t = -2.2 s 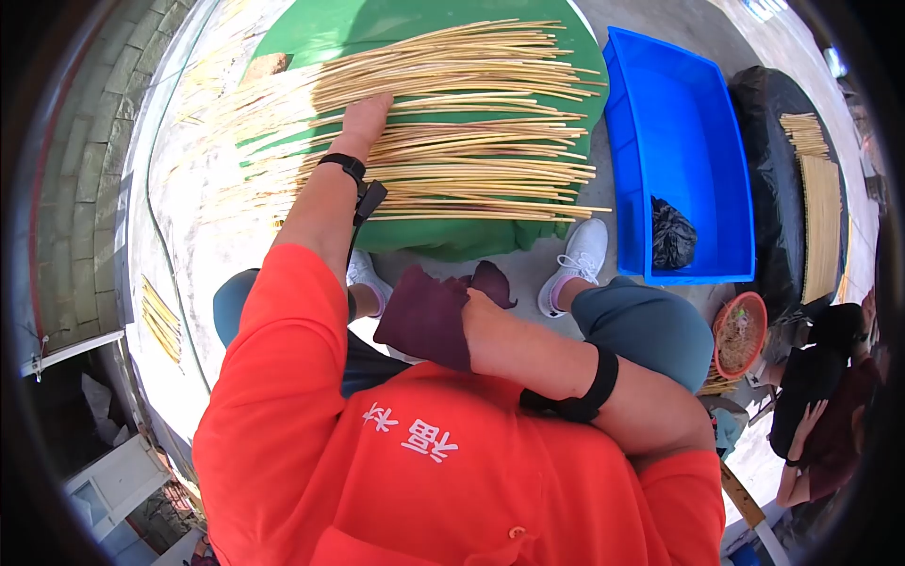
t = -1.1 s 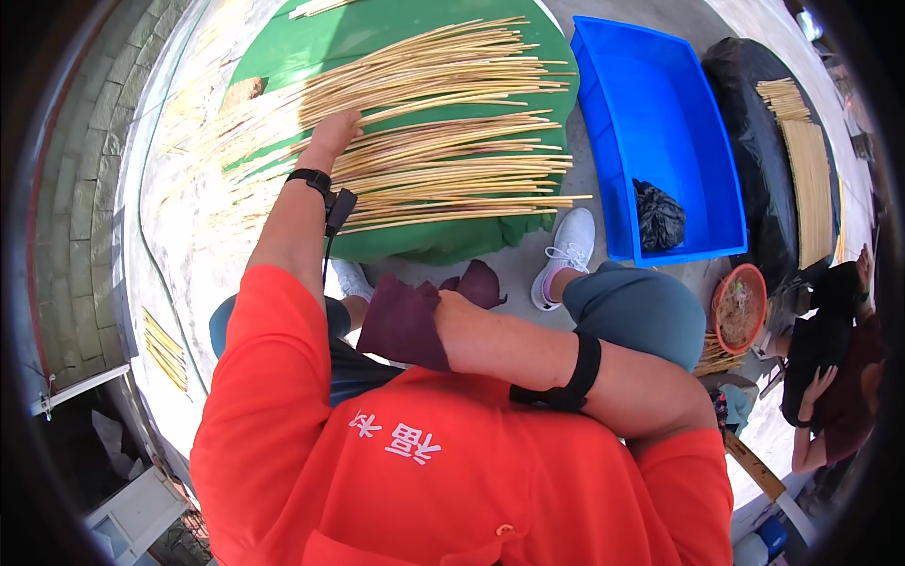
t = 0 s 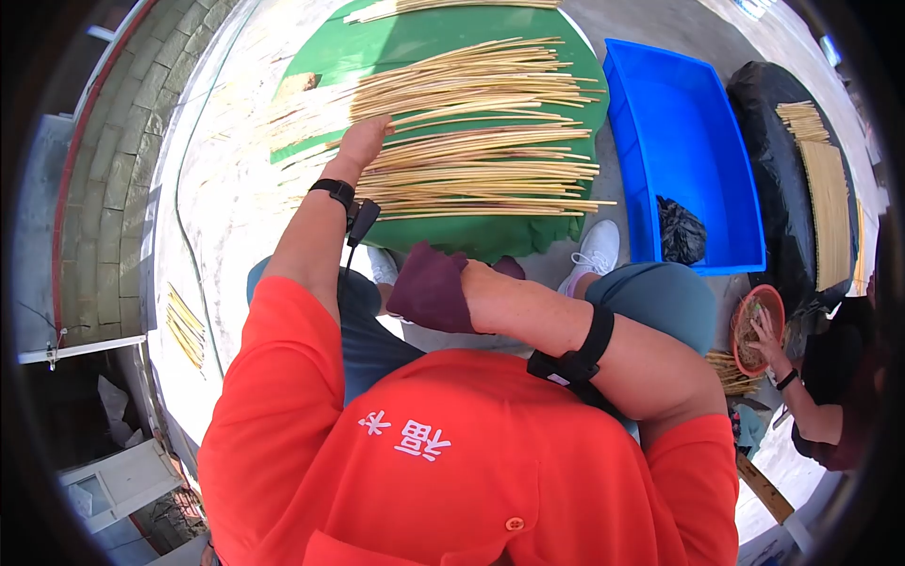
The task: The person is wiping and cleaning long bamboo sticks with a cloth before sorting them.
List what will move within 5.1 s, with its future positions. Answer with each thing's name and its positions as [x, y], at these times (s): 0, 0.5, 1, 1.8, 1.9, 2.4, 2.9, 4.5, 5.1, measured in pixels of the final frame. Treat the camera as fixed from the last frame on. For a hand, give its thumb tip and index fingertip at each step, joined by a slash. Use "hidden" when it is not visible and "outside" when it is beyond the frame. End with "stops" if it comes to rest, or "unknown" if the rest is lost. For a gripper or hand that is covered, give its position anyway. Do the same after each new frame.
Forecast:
dark maroon cloth: [431, 290] [429, 295] [431, 300] [431, 274] [440, 254] [501, 176] [509, 165] [498, 136] [519, 135]
small bunch of bamboo sticks: [410, 119] [447, 126] [445, 130] [426, 91] [418, 70] [445, 165] [498, 140] [430, 93] [477, 132]
left hand: [389, 126]/[389, 123] [446, 127]/[448, 123] [442, 141]/[439, 133] [392, 100]/[398, 86] [381, 95]/[384, 82] [462, 174]/[460, 148] [469, 173]/[457, 157] [391, 122]/[379, 138] [423, 159]/[404, 173]
right hand: [431, 300]/[429, 299] [441, 309]/[435, 307] [455, 323]/[450, 322] [426, 293]/[426, 278] [427, 258]/[430, 239] [486, 117]/[449, 118] [463, 118]/[454, 116] [491, 95]/[485, 76] [514, 104]/[512, 99]

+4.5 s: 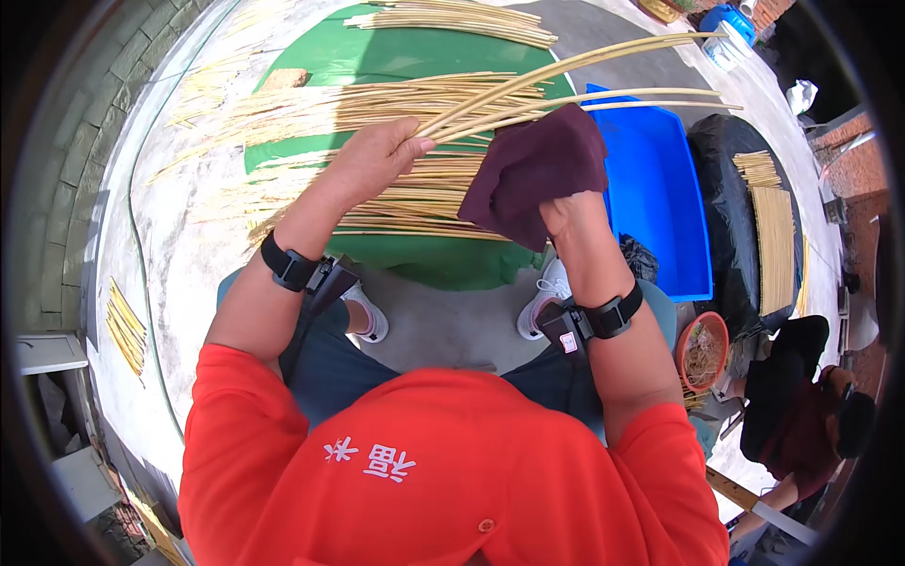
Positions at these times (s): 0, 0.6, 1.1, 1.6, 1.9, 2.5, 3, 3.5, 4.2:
dark maroon cloth: [534, 170] [550, 171] [670, 162] [631, 170] [512, 204] [537, 194] [554, 177] [463, 311] [472, 318]
small bunch of bamboo sticks: [474, 116] [514, 162] [433, 139] [393, 111] [479, 132] [478, 185] [475, 144] [423, 168] [413, 170]
left hand: [432, 136]/[409, 149] [460, 178]/[432, 189] [319, 164]/[305, 177] [346, 138]/[337, 138] [425, 147]/[427, 135] [439, 211]/[431, 211] [398, 168]/[376, 172] [372, 178]/[359, 173] [336, 182]/[331, 178]
right hand: [538, 133]/[531, 113] [552, 144]/[548, 138] [677, 132]/[681, 135] [649, 144]/[622, 125] [506, 171]/[500, 175] [507, 174]/[516, 187] [556, 144]/[553, 149] [452, 322]/[433, 307] [470, 349]/[453, 331]

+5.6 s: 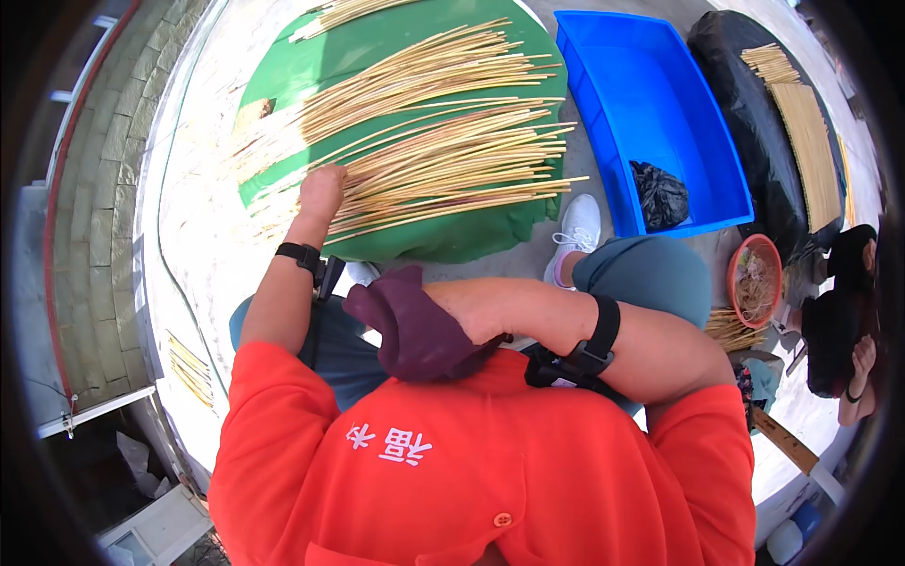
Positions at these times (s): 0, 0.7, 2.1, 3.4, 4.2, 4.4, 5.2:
dark maroon cloth: [417, 328] [409, 326] [420, 302] [399, 311] [450, 186] [438, 185] [643, 54]
small bunch of bamboo sticks: hidden hidden [383, 115] [394, 130] [456, 143] [446, 131] [381, 110]
large pile of bamboo sticks: [410, 170] [397, 173] [383, 186] stops
left hand: [338, 177]/[341, 177] [412, 182]/[403, 150] [375, 120]/[373, 104] [381, 133]/[383, 130] [422, 155]/[415, 166] [404, 165]/[391, 184] [302, 174]/[297, 196]
right hand: [405, 365]/[387, 331] [402, 359]/[395, 339] [449, 320]/[430, 311] [439, 333]/[421, 326] [440, 145]/[430, 138] [423, 138]/[412, 128] [647, 13]/[633, 7]

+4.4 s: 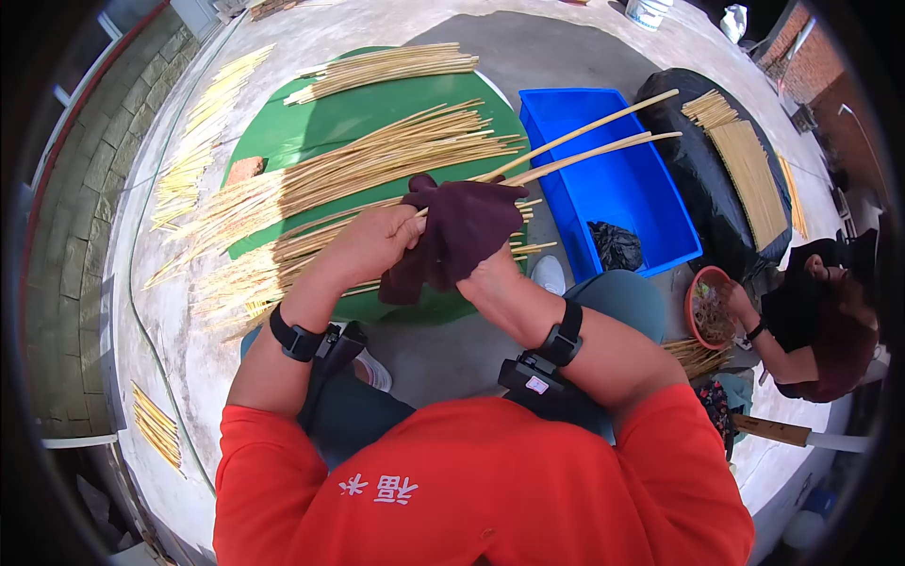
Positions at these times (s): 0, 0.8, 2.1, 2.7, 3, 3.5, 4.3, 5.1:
dark maroon cloth: [455, 232] [600, 129] [453, 199] [530, 158] [620, 139] [554, 190] [460, 353] [441, 345]
small bunch of bamboo sticks: [460, 191] [395, 173] [448, 186] [414, 176] [338, 171] [335, 235] [341, 236] hidden
left hand: [424, 218]/[407, 235] [323, 222]/[314, 243] [402, 217]/[396, 233] [315, 217]/[298, 226] [248, 239]/[238, 251] [288, 258]/[282, 254] [279, 265]/[283, 259] [312, 207]/[310, 195]
right hand: [447, 195]/[435, 187] [603, 97]/[594, 93] [431, 182]/[425, 184] [550, 113]/[534, 119] [606, 102]/[591, 108] [608, 102]/[582, 127] [456, 377]/[440, 376] [444, 372]/[429, 368]

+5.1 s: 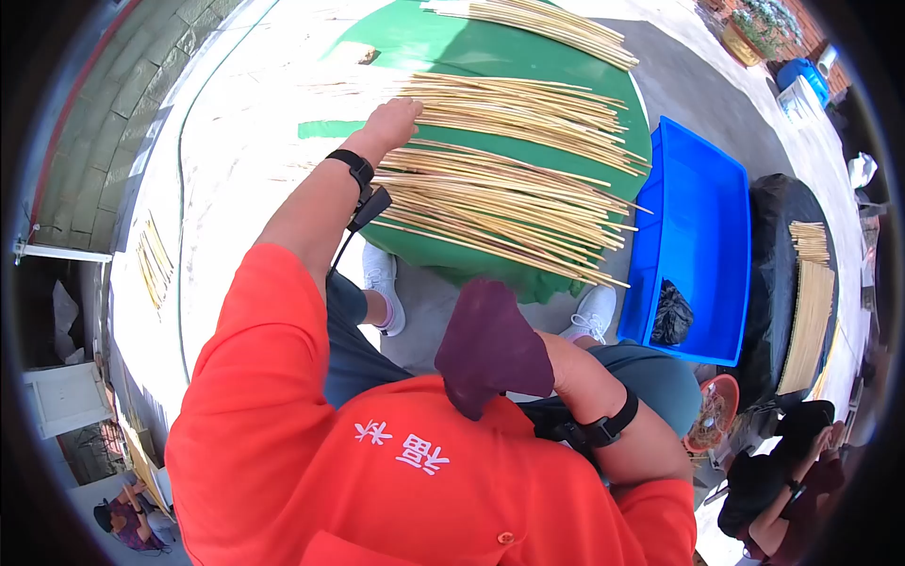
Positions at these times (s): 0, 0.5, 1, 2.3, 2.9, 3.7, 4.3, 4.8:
dark maroon cloth: [489, 347] [511, 308] [502, 296] [762, 275] [691, 250] [628, 253] [608, 235] [702, 251]
small bunch of bamboo sticks: hidden [466, 133] [480, 115] [532, 154] [456, 133] [614, 229] [593, 208] [538, 166]
left hand: [412, 125]/[415, 111] [435, 126]/[440, 119] [430, 111]/[435, 109] [411, 138]/[388, 151] [421, 129]/[401, 137] [564, 206]/[513, 227] [544, 205]/[521, 193] [404, 137]/[375, 153]
right hand: [479, 377]/[465, 363] [494, 328]/[476, 317] [484, 321]/[469, 300] [734, 249]/[759, 245] [729, 284]/[724, 271] [642, 207]/[606, 165] [621, 184]/[598, 166] [775, 227]/[759, 209]

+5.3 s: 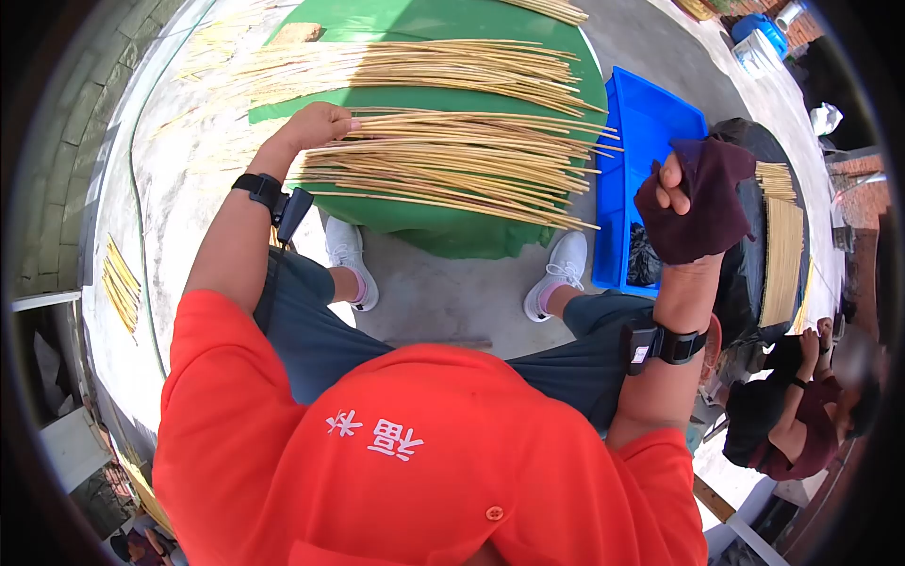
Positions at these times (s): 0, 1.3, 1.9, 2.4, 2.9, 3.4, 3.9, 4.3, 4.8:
dark maroon cloth: [700, 205] [449, 322] [452, 315] [449, 311] [445, 315] [434, 326] stops
large pile of bamboo sticks: [424, 163] [445, 157] [443, 154] [443, 154] [443, 153] [453, 153] [459, 148] stops
left hand: [357, 120]/[334, 132] [443, 133]/[440, 99] [454, 135]/[447, 108] [452, 118]/[447, 98] [448, 121]/[441, 100] [484, 206]/[491, 157] [490, 151]/[487, 114] [473, 139]/[462, 105] [466, 192]/[470, 142]
right hand: [712, 168]/[688, 178] [466, 329]/[448, 324] [482, 323]/[462, 317] [485, 320]/[460, 307] [480, 324]/[468, 317] [476, 332]/[466, 328] [485, 331]/[464, 318] [481, 329]/[470, 321] [475, 328]/[461, 319]

